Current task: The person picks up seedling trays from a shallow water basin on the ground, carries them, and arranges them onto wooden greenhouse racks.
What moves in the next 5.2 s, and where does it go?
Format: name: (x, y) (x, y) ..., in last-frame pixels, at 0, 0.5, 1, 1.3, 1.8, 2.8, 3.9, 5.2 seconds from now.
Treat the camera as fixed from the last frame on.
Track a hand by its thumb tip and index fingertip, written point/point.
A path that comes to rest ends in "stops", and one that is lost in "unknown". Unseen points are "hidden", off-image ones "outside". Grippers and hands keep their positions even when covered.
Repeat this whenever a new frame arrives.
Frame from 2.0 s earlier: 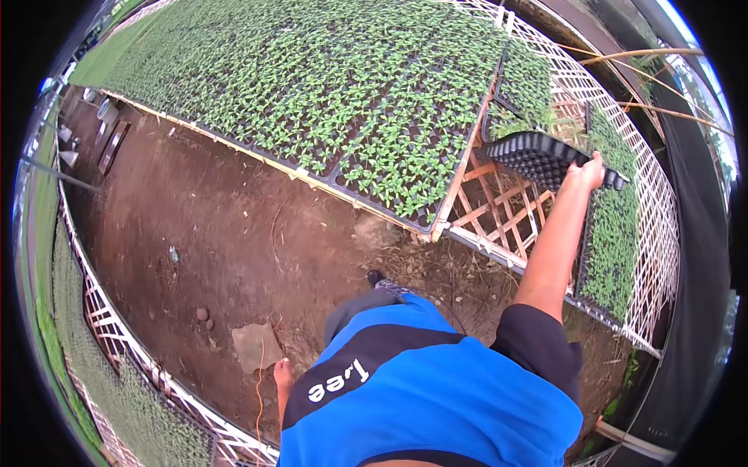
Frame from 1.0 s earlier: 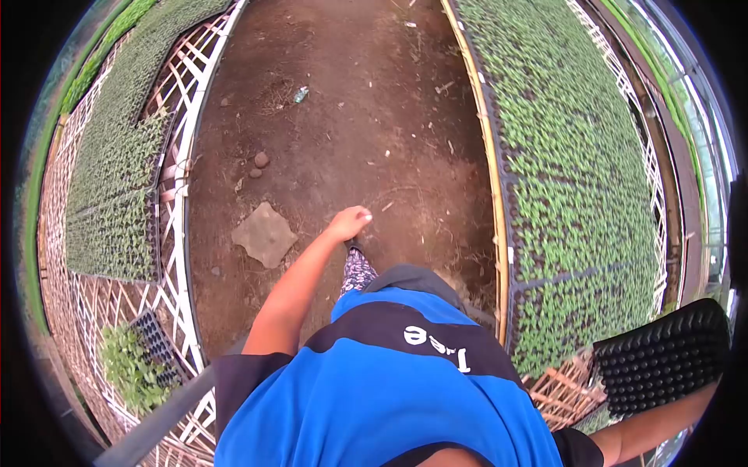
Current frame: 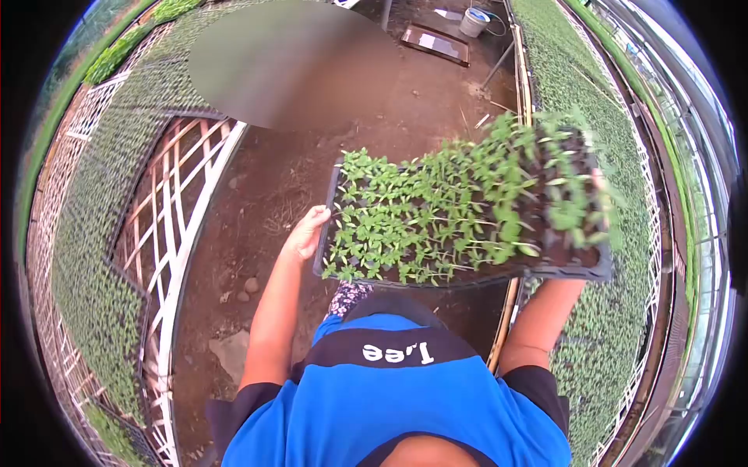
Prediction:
black plastic seedling tray: (456, 212) (465, 101) (471, 46) (462, 20) (460, 0) (443, 29) (435, 51) (435, 51)
left hand: (330, 211)/(333, 209) (401, 67)/(397, 67) (429, 21)/(426, 21) (428, 1)/outside outside (421, 14)/(420, 13) (406, 29)/(403, 29) (405, 28)/(403, 33)
right hand: (597, 174)/(579, 156) (537, 90)/(532, 89) (521, 35)/(520, 35) (502, 10)/(503, 12) outside (469, 28)/(471, 29) (470, 53)/(471, 54) (469, 51)/(470, 53)

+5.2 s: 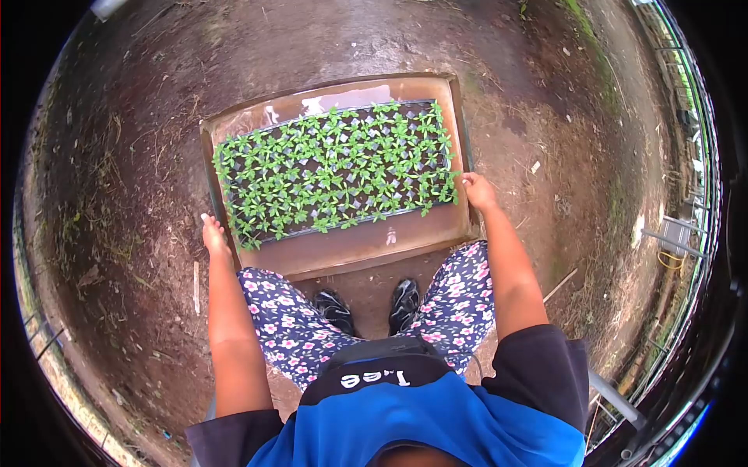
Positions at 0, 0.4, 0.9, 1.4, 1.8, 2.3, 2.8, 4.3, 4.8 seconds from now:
black plastic seedling tray: (337, 170) (337, 170) (337, 170) (337, 170) (336, 170) (339, 172) outside outside outside
right hand: (466, 181)/(466, 177) (463, 173)/(456, 164) (452, 169)/(442, 161) (450, 166)/(444, 163) (442, 149)/(445, 151) (536, 130)/(529, 127) unknown

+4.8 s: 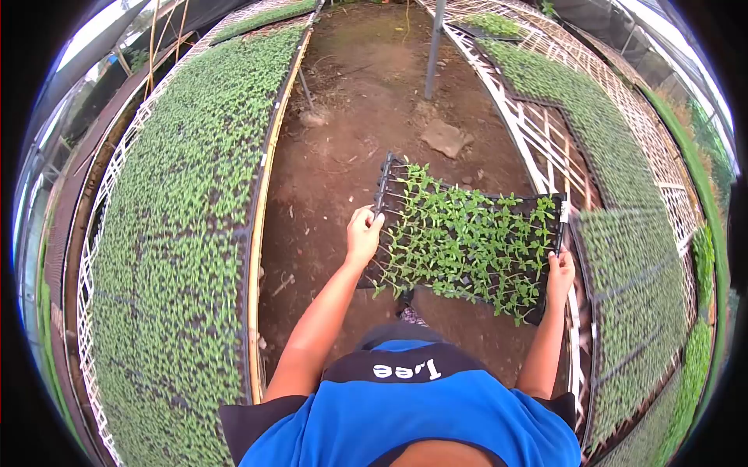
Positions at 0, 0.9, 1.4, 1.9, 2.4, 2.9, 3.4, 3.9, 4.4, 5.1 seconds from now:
black plastic seedling tray: (465, 243) (383, 39) (368, 12) outside (298, 2) (280, 15) (282, 30) (276, 21) (279, 26) (280, 13)
left hand: (380, 218)/(370, 226) (343, 32)/(339, 33) (339, 8)/(336, 9) outside (273, 0)/(271, 1) (252, 15)/(249, 16) (250, 32)/(247, 35) (270, 29)/(269, 30) (286, 28)/(285, 29) (279, 16)/(281, 16)
right hand: (552, 254)/(556, 263) (422, 28)/(426, 29) (393, 1)/(396, 2) outside outside (306, 7)/(307, 6) (315, 14)/(315, 15) (296, 11)/(296, 12) (297, 18)/(296, 20) (287, 11)/(289, 9)

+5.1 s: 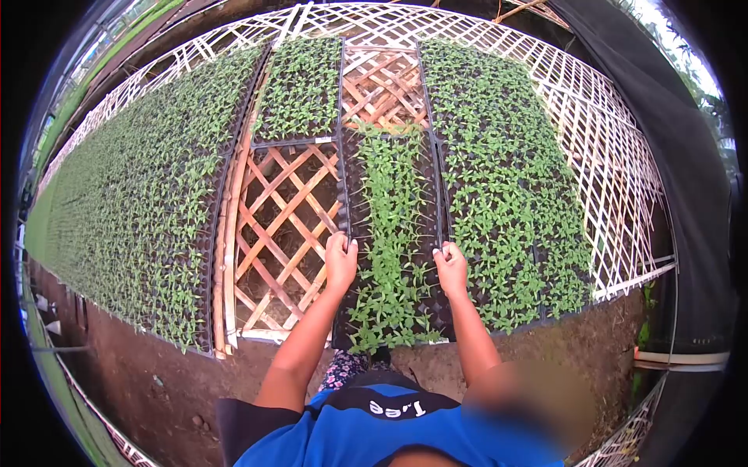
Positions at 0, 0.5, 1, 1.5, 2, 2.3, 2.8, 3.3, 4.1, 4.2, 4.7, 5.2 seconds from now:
black plastic seedling tray: (392, 233) (381, 135) (374, 101) (385, 91) (384, 95) (375, 83) (375, 83) (375, 83) (375, 83) (375, 83) (375, 83) hidden
black plastic seedling tray: (300, 91) (300, 91) (300, 91) (300, 91) (300, 91) (300, 91) (300, 91) (287, 90) (267, 67) (263, 60) (140, 105) (84, 394)
left hand: (353, 242)/(344, 249) (343, 135)/(333, 142) (346, 91)/(338, 95) (357, 75)/(349, 77) (344, 90)/(340, 93) (347, 87)/(350, 76) (311, 205)/(313, 189) (204, 302)/(201, 291) (172, 376)/(164, 365) (173, 391)/(164, 381) (180, 386)/(180, 377) (127, 447)/(117, 436)
right hand: (436, 251)/(445, 260) (427, 144)/(436, 153) (410, 98)/(417, 104) (414, 84)/(421, 89) (422, 90)/(427, 92) (428, 86)/(432, 83) (299, 149)/(297, 153) (284, 127)/(291, 131) (227, 31)/(243, 28) (222, 28)/(238, 24) unknown

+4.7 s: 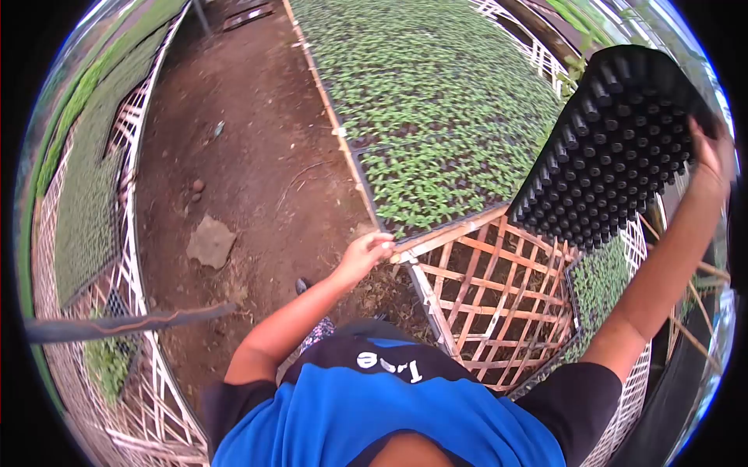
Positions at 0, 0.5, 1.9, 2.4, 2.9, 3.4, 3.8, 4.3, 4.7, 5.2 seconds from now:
black plastic seedling tray: (608, 146) (244, 68) (209, 20) outside outside outside outside outside (241, 4) (245, 13)
left hand: (387, 246)/(390, 239) (179, 142)/(192, 123) (179, 42)/(176, 43) (200, 11)/(198, 11) outside outside outside outside (226, 11)/(224, 11) (228, 22)/(226, 22)

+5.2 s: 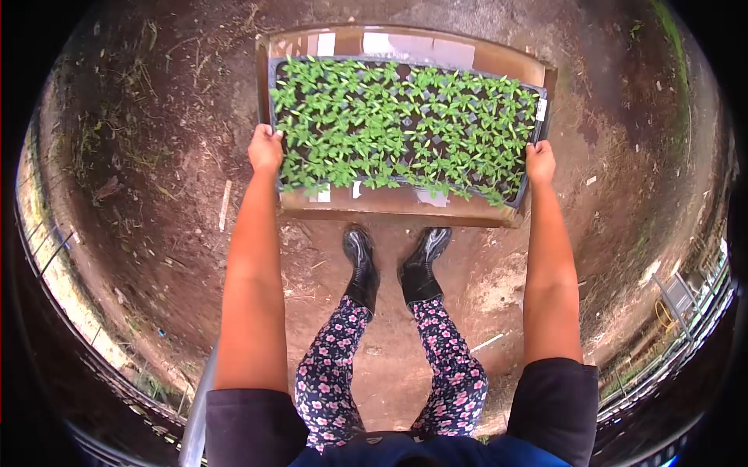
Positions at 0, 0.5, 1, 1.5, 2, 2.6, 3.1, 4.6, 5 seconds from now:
black plastic seedling tray: (404, 126) (405, 125) (405, 125) (405, 125) (405, 125) (405, 125) (405, 125) (641, 407) outside
left hand: (281, 132)/(271, 136) (280, 176)/(268, 167) (374, 266)/(364, 250) (285, 241)/(279, 230) (384, 240)/(375, 227) (309, 111)/(300, 110) (247, 121)/(262, 131) unknown
right hand: (528, 145)/(535, 151) (519, 184)/(527, 180) (394, 259)/(401, 243) (494, 243)/(500, 230) (439, 224)/(442, 212) (510, 133)/(515, 124) (532, 146)/(526, 141) (654, 383)/(658, 366) outside

